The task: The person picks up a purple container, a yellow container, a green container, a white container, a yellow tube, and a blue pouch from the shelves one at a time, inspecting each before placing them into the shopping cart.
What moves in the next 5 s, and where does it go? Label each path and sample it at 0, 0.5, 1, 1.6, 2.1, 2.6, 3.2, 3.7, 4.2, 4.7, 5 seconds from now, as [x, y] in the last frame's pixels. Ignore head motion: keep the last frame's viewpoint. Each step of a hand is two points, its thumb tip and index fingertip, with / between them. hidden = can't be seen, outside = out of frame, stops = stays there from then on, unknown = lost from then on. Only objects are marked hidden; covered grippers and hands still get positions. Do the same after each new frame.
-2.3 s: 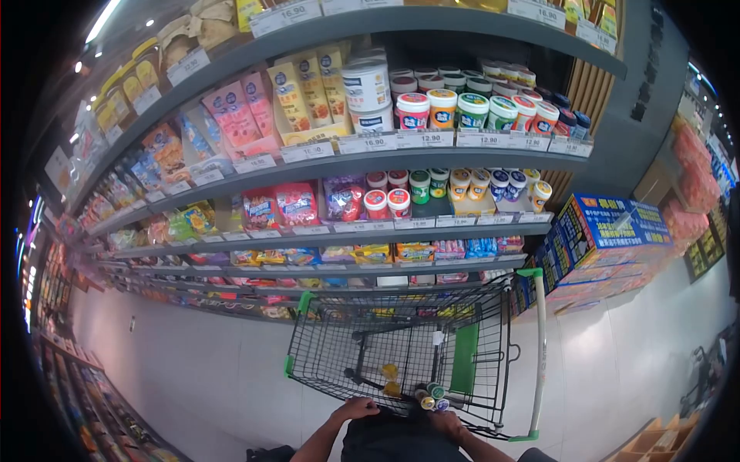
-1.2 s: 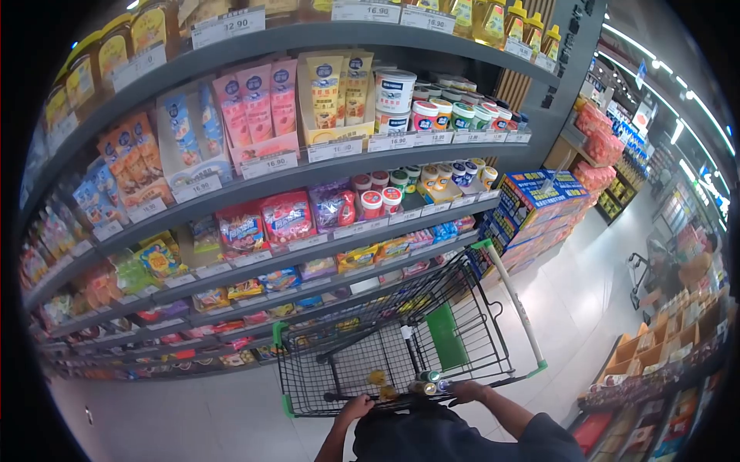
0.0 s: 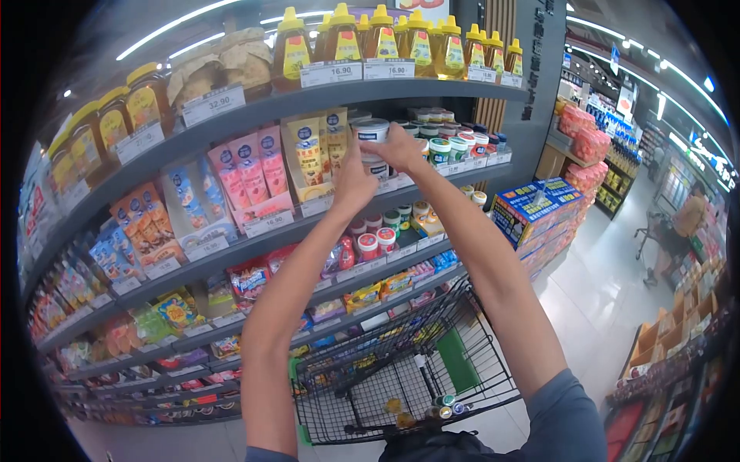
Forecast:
white container with metal lid: [371, 135] [411, 168] [421, 321] [421, 406] [403, 405] [407, 405] [389, 399] [418, 396] [427, 399] stops
left hand: [367, 173]/[356, 133] [397, 204]/[381, 149] [418, 313]/[411, 293] [418, 393]/[424, 396] [401, 400]/[399, 393] [412, 418]/[409, 398] [396, 407]/[383, 393] [416, 401]/[418, 389] [430, 409]/[422, 391] [399, 334]/[393, 322] [326, 187]/[309, 171]
right hand: [359, 148]/[390, 134] [411, 165]/[421, 157] [438, 301]/[412, 316] [431, 395]/[414, 405] [398, 417]/[414, 389] [405, 422]/[415, 386] [454, 408]/[459, 408] [451, 410]/[457, 410] [450, 410]/[455, 409] [446, 362]/[439, 357] [386, 226]/[381, 215]

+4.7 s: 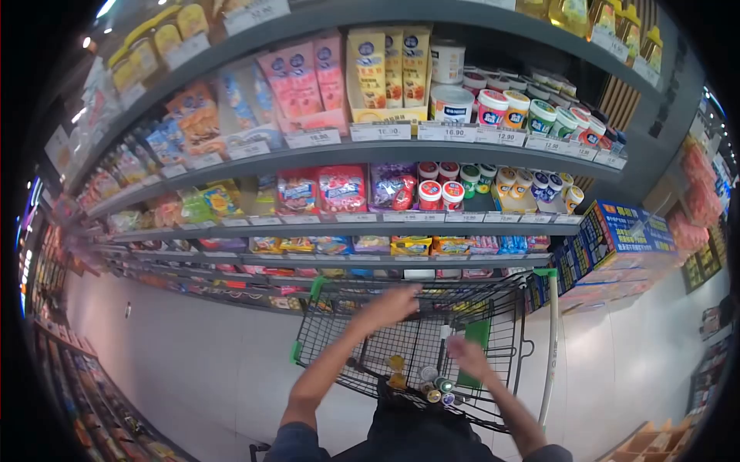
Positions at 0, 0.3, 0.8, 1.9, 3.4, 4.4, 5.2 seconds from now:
yellow tube: [370, 69] [370, 69] [366, 63] [405, 326] [446, 371] [436, 388] [356, 402]
left hand: [416, 304]/[419, 287] [368, 112]/[356, 90] [357, 88]/[351, 75] [403, 331]/[404, 345] [428, 374]/[431, 370] [413, 391]/[407, 393] [408, 414]/[401, 409]
right hand: [452, 355]/[449, 345] [429, 180]/[430, 164] [359, 73]/[376, 65] [424, 311]/[421, 308] [458, 367]/[465, 371] [445, 389]/[453, 390] [560, 359]/[571, 355]

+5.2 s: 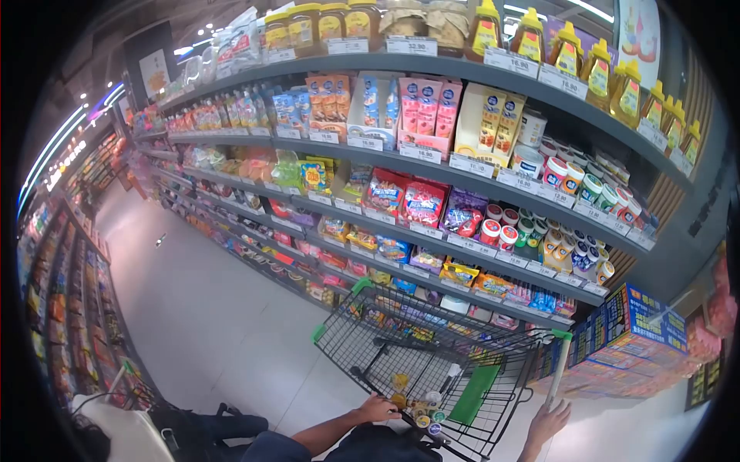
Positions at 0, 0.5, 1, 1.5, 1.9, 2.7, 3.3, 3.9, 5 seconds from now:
wire shopping cart with green trim: [430, 364] [421, 367] [403, 362] [387, 356] [377, 352] [374, 350] [374, 350] [372, 353] [350, 337]
left hand: [400, 418]/[394, 413] [384, 419]/[380, 411] [362, 411]/[359, 403] [346, 403]/[344, 396] [333, 387]/[330, 388] [328, 375]/[325, 376] [326, 376]/[323, 374] [326, 377]/[322, 379] [292, 375]/[293, 371]
right hand: [555, 405]/[565, 403] [529, 412]/[532, 418] [506, 413]/[510, 420] [488, 410]/[492, 413] [474, 408]/[478, 410] [469, 401]/[475, 403] [467, 398]/[473, 398] [464, 403]/[471, 404] [427, 384]/[438, 389]

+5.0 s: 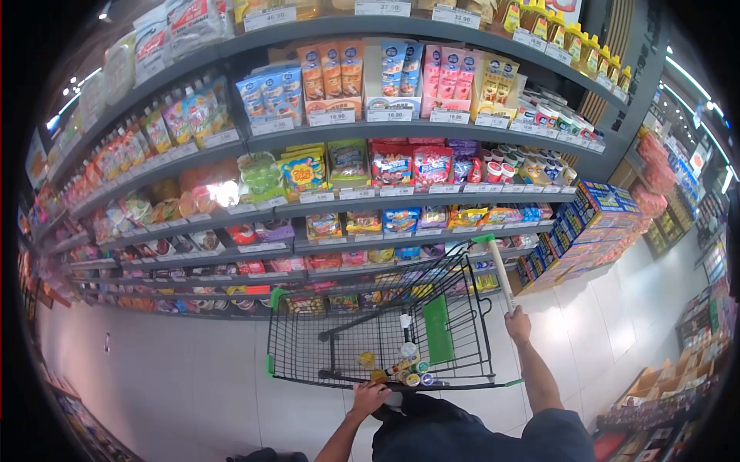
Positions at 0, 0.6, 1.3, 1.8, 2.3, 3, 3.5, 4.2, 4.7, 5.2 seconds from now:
blue pouch: [392, 68] [392, 68] [385, 66] [393, 78] [404, 207] [377, 340] [395, 352] [408, 369] [400, 374] [387, 358]
left hand: [391, 392]/[385, 389] [380, 305]/[376, 300] [396, 67]/[376, 63] [394, 80]/[391, 74] [389, 208]/[388, 196] [352, 340]/[354, 340] [367, 349]/[367, 337] [359, 367]/[358, 368] [363, 372]/[360, 374] [376, 382]/[368, 380]
right hand: [509, 314]/[516, 312] [496, 317]/[506, 312] [480, 166]/[480, 147] [408, 76]/[414, 67] [401, 191]/[408, 188] [373, 322]/[375, 333] [398, 339]/[397, 346] [399, 366]/[400, 372] [401, 370]/[407, 372] [399, 367]/[398, 370]

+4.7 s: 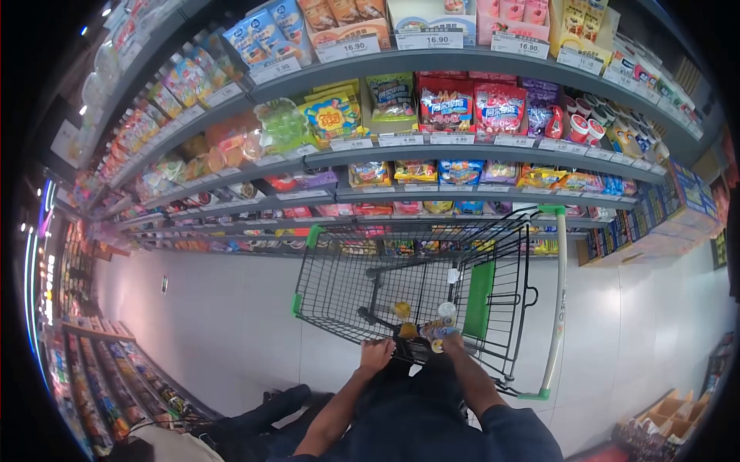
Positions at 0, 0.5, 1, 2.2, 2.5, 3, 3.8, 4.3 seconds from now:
wire shopping cart with green trim: [422, 289] [422, 289] [422, 291] [386, 285] [379, 289] [370, 287] [344, 296] [329, 300]
blue pouch: [443, 334] [433, 315] [415, 302] stops
left hand: [393, 343]/[390, 344] [405, 356]/[398, 350] [402, 363]/[396, 357] [326, 343]/[328, 339] [322, 341]/[324, 338] [314, 341]/[316, 340] [291, 344]/[293, 343] [273, 342]/[277, 340]
right hand: [441, 337]/[447, 340] [436, 337]/[435, 340] [431, 376]/[432, 367] [377, 367]/[389, 362] [368, 368]/[381, 364] [362, 368]/[373, 363] [335, 368]/[347, 360] [315, 366]/[330, 365]

